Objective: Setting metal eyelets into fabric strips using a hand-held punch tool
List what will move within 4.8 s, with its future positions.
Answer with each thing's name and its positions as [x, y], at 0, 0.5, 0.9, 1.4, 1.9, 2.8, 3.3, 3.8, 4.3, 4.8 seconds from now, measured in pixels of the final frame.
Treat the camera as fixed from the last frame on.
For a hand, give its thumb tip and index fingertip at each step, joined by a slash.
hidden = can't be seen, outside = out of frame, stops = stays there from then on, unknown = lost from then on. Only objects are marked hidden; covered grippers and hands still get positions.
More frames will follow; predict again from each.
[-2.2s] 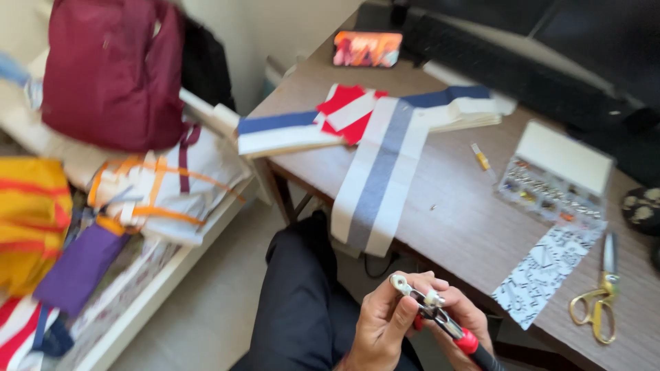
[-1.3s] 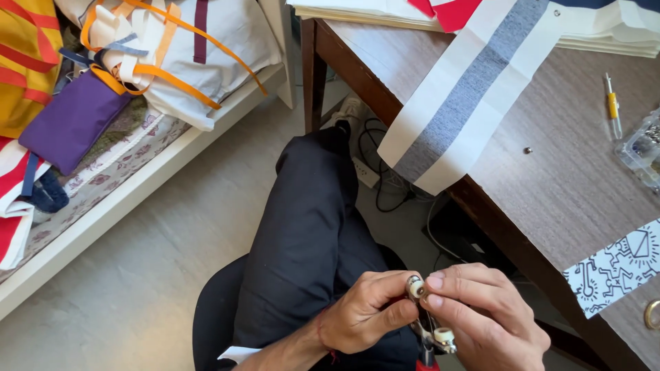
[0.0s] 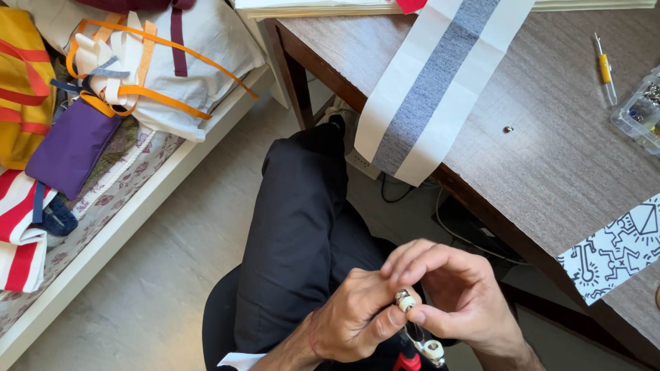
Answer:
red-handled eyelet pliers: [411, 340] [401, 342] [391, 339] [395, 339] [401, 331] [416, 338] [416, 337] [404, 335] [399, 329] [395, 327]
left hand: [401, 313]/[408, 308] [395, 311]/[400, 307] [387, 297]/[402, 321] [391, 298]/[394, 315] [389, 299]/[386, 309] [405, 318]/[402, 310] [405, 312]/[397, 313] [397, 293]/[404, 309] [396, 288]/[403, 310] [393, 285]/[407, 317]
right hand: [410, 313]/[404, 285] [406, 313]/[410, 296] [405, 310]/[403, 287] [406, 304]/[402, 289] [399, 308]/[411, 295] [415, 323]/[420, 308] [412, 313]/[420, 299] [409, 312]/[416, 292] [402, 296]/[408, 287] [421, 293]/[434, 273]

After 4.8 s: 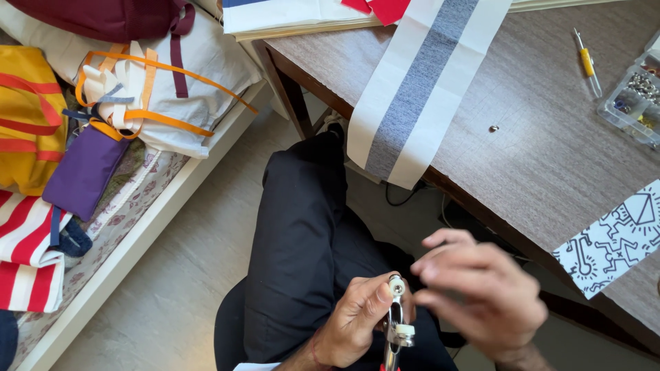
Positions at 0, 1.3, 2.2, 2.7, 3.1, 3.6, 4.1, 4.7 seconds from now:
red-handled eyelet pliers: [393, 330] [373, 270] [380, 264] [380, 263] [385, 262] [384, 258] stops
left hand: [388, 289]/[406, 320] [384, 279]/[382, 252] [395, 273]/[395, 262] [390, 270]/[394, 260] [391, 271]/[400, 260] [391, 265]/[394, 248] stops
right hand: [416, 295]/[426, 274] [473, 217]/[476, 206] [416, 276]/[431, 259] [416, 269]/[415, 250] [420, 264]/[418, 252] [416, 254]/[418, 244] stops

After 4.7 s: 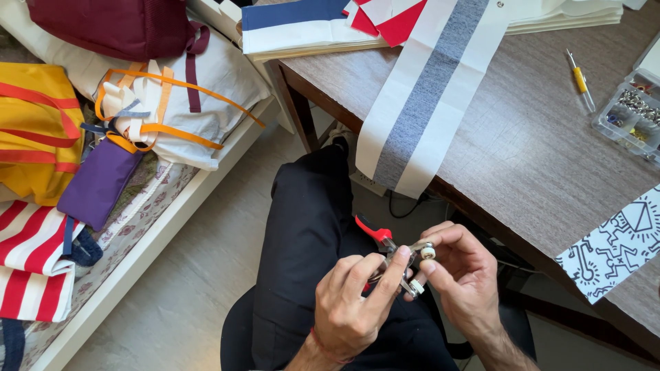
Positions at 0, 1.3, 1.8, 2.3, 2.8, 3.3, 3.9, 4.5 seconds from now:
red-handled eyelet pliers: [394, 260] [405, 257] [407, 270] [427, 243] [492, 234] [537, 223] [543, 213] [487, 230]
white fabric strip with blue center stripe: [429, 93] [429, 93] [429, 93] [429, 93] [429, 93] [421, 93] [482, 108] [492, 132]
left hand: [402, 266]/[405, 250] [408, 267]/[406, 239] [417, 277]/[407, 263] [443, 259]/[436, 246] [478, 67]/[450, 60] [463, 12]/outside [533, 19]/outside [468, 131]/[484, 135]
right hand: [423, 260]/[426, 249] [424, 248]/[416, 239] [428, 258]/[410, 245] [403, 329]/[418, 216] [455, 266]/[468, 202] [501, 258]/[499, 190] [523, 251]/[504, 186] [472, 270]/[460, 215]

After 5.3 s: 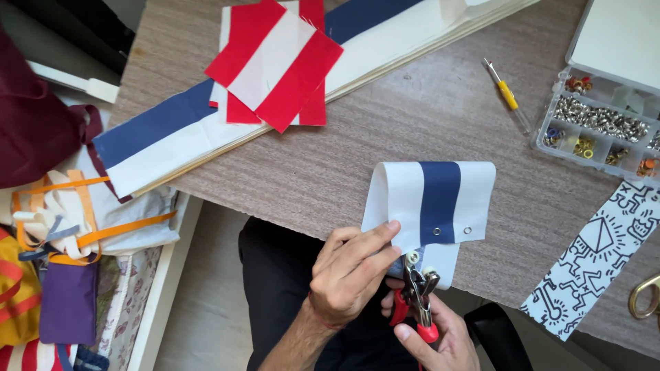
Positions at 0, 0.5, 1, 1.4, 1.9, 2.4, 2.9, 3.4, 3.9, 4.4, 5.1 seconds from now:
red-handled eyelet pliers: [417, 293] [413, 298] [408, 299] [407, 296] [406, 294] [406, 295] [403, 296] [402, 297] [398, 282] [422, 304] [467, 317]
white fabric strip with blue center stripe: [437, 191] [436, 199] [433, 203] [431, 205] [425, 203] [424, 204] [421, 205] [415, 209] [416, 193] [427, 203] [442, 230]
left hand: [390, 255]/[396, 249] [394, 263]/[397, 257] [390, 271]/[394, 262] [391, 272]/[394, 263] [386, 270]/[390, 262] [386, 269]/[392, 261] [387, 266]/[391, 260] [387, 287]/[378, 276] [426, 370]/[394, 335] [430, 356]/[395, 328] outside/[387, 357]
right hand: [397, 327]/[394, 284] [393, 328]/[389, 289] [388, 328]/[389, 296] [387, 327]/[388, 303] [385, 323]/[384, 302] [385, 324]/[385, 303] [384, 325]/[384, 303] [384, 325]/[384, 305] [377, 313]/[377, 303] [389, 309]/[378, 306] [411, 314]/[419, 338]

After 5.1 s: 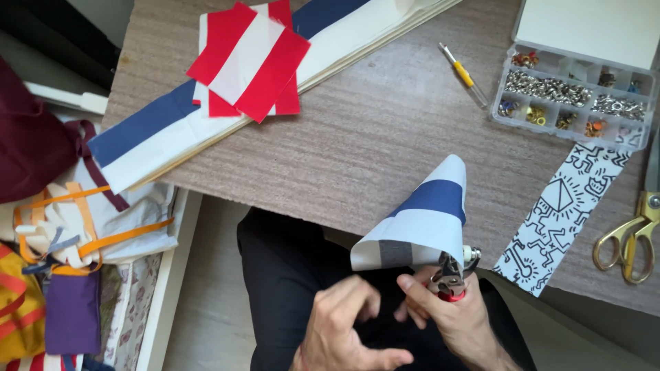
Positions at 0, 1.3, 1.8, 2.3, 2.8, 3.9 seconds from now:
red-handled eyelet pliers: [450, 278] [432, 281] [443, 295] [444, 307] [425, 295] [476, 295]
white fabric strip with blue center stripe: [428, 209] [406, 213] [410, 220] [419, 222] [452, 245] [393, 220]
left hand: [413, 361]/[375, 316] [382, 290]/[376, 273] [461, 301]/[463, 292] [463, 326]/[462, 293] [412, 256]/[409, 279] [352, 246]/[371, 237]

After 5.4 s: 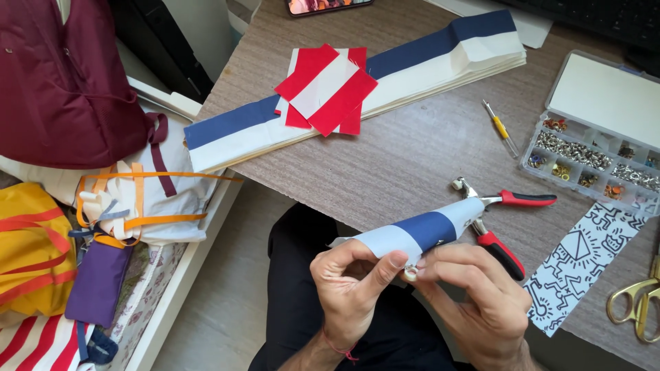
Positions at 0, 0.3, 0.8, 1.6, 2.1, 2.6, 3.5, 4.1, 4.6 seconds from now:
white fabric strip with blue center stripe: [425, 229] [434, 237] [434, 240] [418, 256] [393, 238] [397, 260] [398, 279] [399, 277] [389, 284]
small white die ring: [409, 274] [423, 280] [426, 289] [518, 230] stops
left hand: [404, 257]/[389, 268] [415, 285]/[397, 276] [421, 291]/[397, 281] [360, 255]/[371, 238] [356, 250]/[358, 247] [353, 257]/[358, 250] [378, 289]/[386, 282] [373, 305]/[387, 299] [376, 295]/[379, 289]
right hand: [412, 276]/[425, 271] [423, 285]/[432, 280] [422, 289]/[433, 287] [514, 243]/[517, 222] [520, 222]/[521, 202] [532, 224]/[537, 207] [401, 292]/[409, 287] [412, 303]/[404, 303] [403, 300]/[401, 292]

